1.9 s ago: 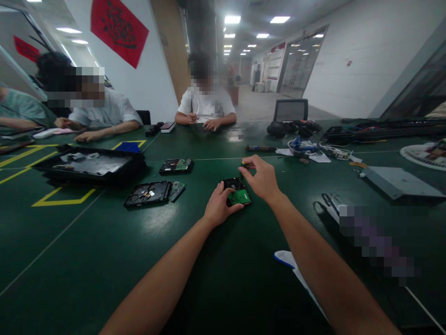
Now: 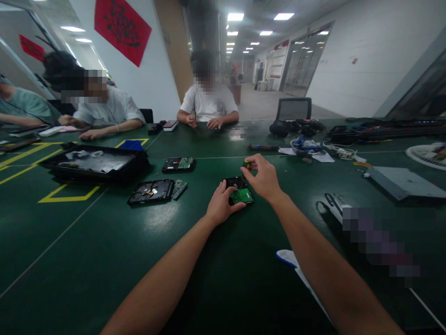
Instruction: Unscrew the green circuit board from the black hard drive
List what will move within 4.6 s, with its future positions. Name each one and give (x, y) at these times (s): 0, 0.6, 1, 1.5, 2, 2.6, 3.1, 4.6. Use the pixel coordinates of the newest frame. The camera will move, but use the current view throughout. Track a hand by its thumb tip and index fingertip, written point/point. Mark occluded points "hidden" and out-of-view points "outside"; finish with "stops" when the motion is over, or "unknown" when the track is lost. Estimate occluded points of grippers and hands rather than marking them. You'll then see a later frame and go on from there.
right hand: (245, 168)/(246, 161) (246, 165)/(242, 163) (245, 164)/(246, 161) (241, 159)/(239, 165) (244, 161)/(238, 163) (242, 158)/(235, 166) (242, 159)/(237, 169) (241, 162)/(241, 165)

